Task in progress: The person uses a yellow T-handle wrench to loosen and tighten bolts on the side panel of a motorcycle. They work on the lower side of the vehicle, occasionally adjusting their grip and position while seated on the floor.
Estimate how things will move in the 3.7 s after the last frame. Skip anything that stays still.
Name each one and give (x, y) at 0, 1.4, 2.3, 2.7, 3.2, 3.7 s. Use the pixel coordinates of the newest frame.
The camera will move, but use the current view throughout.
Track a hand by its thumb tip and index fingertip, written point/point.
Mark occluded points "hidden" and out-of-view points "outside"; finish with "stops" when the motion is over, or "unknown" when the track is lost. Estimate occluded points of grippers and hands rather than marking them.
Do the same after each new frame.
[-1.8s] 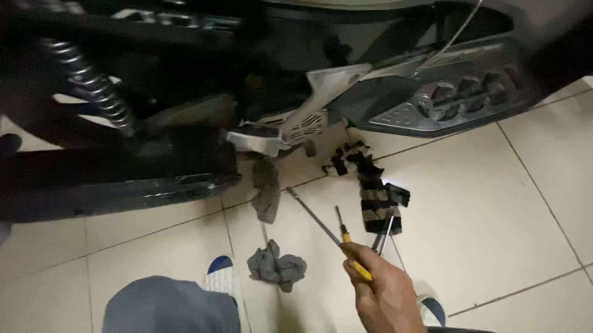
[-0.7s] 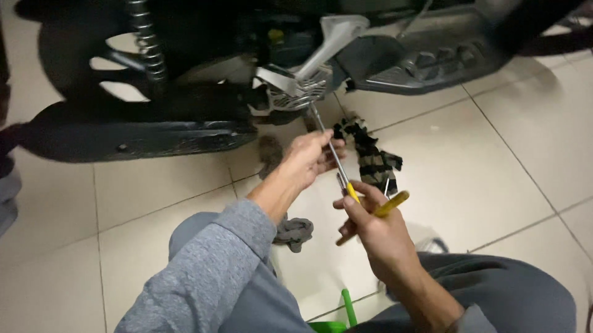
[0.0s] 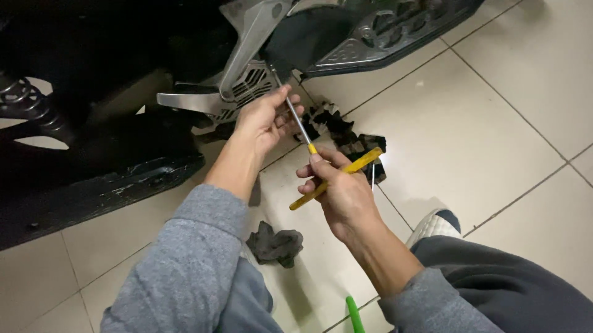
yellow T-handle wrench: (310, 145) (313, 136) (335, 150) (331, 160) (332, 166) (333, 185)
left hand: (285, 90)/(288, 88) (285, 80)/(288, 82) (275, 100)/(261, 62) (276, 113)/(249, 70) (268, 114)/(247, 107) (242, 127)/(236, 110)
right hand: (313, 156)/(312, 152) (314, 138)/(309, 136) (341, 157)/(336, 153) (337, 166)/(330, 161) (338, 174)/(332, 171) (339, 188)/(334, 188)

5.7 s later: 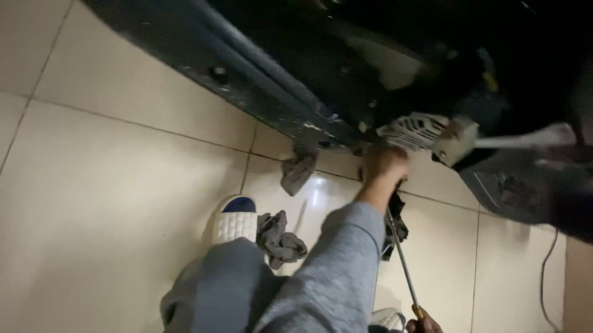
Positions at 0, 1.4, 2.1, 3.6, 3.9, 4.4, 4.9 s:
yellow T-handle wrench: hidden outside outside (478, 272) (468, 246) (461, 235) (463, 236)
left hand: (396, 159)/(396, 162) (395, 129)/(391, 139) (466, 185)/(465, 166) (489, 185)/(486, 184) (486, 161)/(481, 160) (482, 152)/(474, 152) (486, 152)/(479, 155)

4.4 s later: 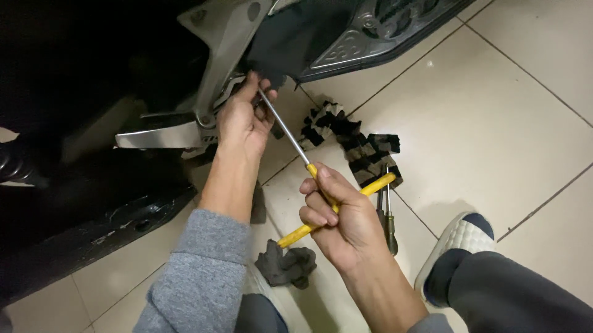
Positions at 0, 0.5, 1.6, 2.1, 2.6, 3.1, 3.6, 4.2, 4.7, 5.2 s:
yellow T-handle wrench: (309, 166) (311, 164) (310, 157) (308, 152) (311, 164) (318, 162) (318, 163) (311, 152) (321, 164) (324, 167)
left hand: (255, 75)/(258, 79) (252, 74)/(258, 78) (402, 160)/(379, 182) (389, 151)/(374, 167) (330, 163)/(330, 187) (330, 168)/(330, 193) (327, 171)/(329, 195) (329, 155)/(335, 170) (326, 154)/(322, 156) (330, 145)/(325, 151)
right hand: (321, 172)/(313, 166) (315, 169)/(309, 162) (307, 173)/(309, 170) (311, 171)/(317, 173) (333, 156)/(339, 165) (374, 135)/(368, 150) (364, 155)/(377, 155) (282, 185)/(293, 203) (338, 186)/(363, 193) (322, 227)/(305, 208)

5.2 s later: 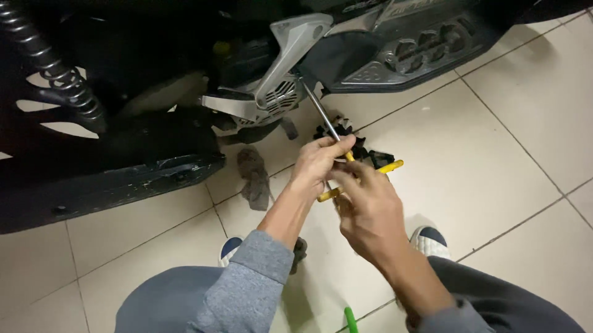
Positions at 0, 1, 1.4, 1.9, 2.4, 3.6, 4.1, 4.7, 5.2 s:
yellow T-handle wrench: (347, 153) (344, 145) (346, 146) (338, 150) (337, 153) (334, 154) (331, 162) (271, 213) (263, 200)
left hand: (352, 139)/(344, 145) (340, 129)/(337, 135) (339, 126)/(335, 126) (329, 120)/(334, 124) (330, 115)/(330, 127) (315, 110)/(318, 113) (313, 116)/(314, 117) (257, 158)/(259, 159) (237, 147)/(242, 151)
right hand: (342, 193)/(332, 176) (373, 169)/(381, 165) (385, 185)/(393, 166) (424, 170)/(423, 158) (401, 176)/(405, 168) (515, 158)/(502, 149) (432, 173)/(429, 162) (316, 239)/(329, 221) (301, 223)/(298, 220)

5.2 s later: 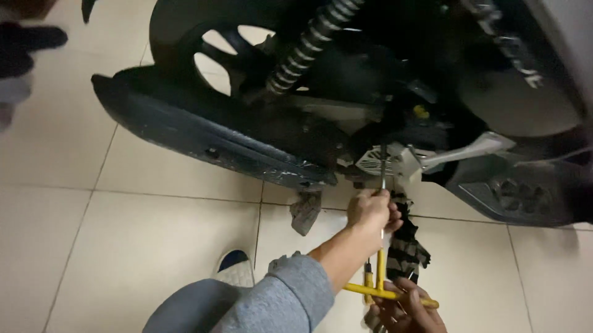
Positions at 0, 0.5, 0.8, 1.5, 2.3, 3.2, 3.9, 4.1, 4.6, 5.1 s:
yellow T-handle wrench: (382, 248) (393, 249) (401, 250) (387, 248) (379, 247) (379, 242) (380, 238) (383, 236) (378, 226) (388, 237)
left hand: (385, 191)/(391, 198) (393, 193)/(401, 194) (398, 198)/(404, 194) (379, 197)/(389, 197) (371, 192)/(377, 194) (384, 207)/(371, 223) (398, 246)/(381, 273) (398, 245)/(380, 274) (382, 219)/(382, 226) (392, 231)/(390, 233)
right hand: (414, 291)/(399, 283) (420, 284)/(413, 291) (425, 296)/(423, 295) (419, 283)/(410, 290) (416, 286)/(405, 288) (408, 269)/(401, 271) (441, 249)/(432, 275) (418, 245)/(426, 268) (360, 246)/(357, 252) (404, 278)/(384, 276)

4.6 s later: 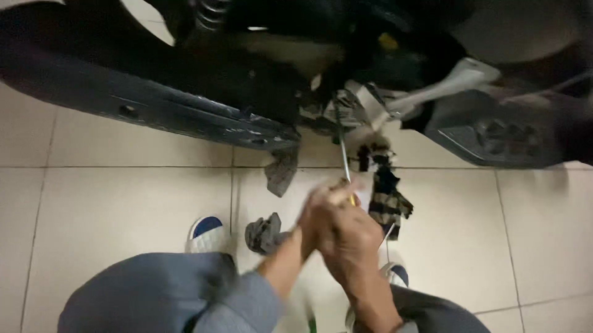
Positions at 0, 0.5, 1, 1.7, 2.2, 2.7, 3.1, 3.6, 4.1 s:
yellow T-handle wrench: (351, 191) (368, 202) (369, 211) (361, 210) (355, 208) (358, 210) (352, 205) (350, 206) (331, 197)
left hand: (358, 183)/(360, 191) (374, 195)/(372, 197) (370, 187)/(356, 182) (356, 184)/(357, 182) (362, 183)/(348, 179) (359, 177)/(354, 173) (346, 162)/(345, 160) stops
right hand: (328, 215)/(325, 222) (384, 246)/(367, 243) (372, 266)/(385, 233) (363, 265)/(366, 247) (373, 250)/(356, 247) (368, 249)/(370, 245) (355, 260)/(362, 242) (352, 262)/(360, 249) (375, 248)/(377, 253)

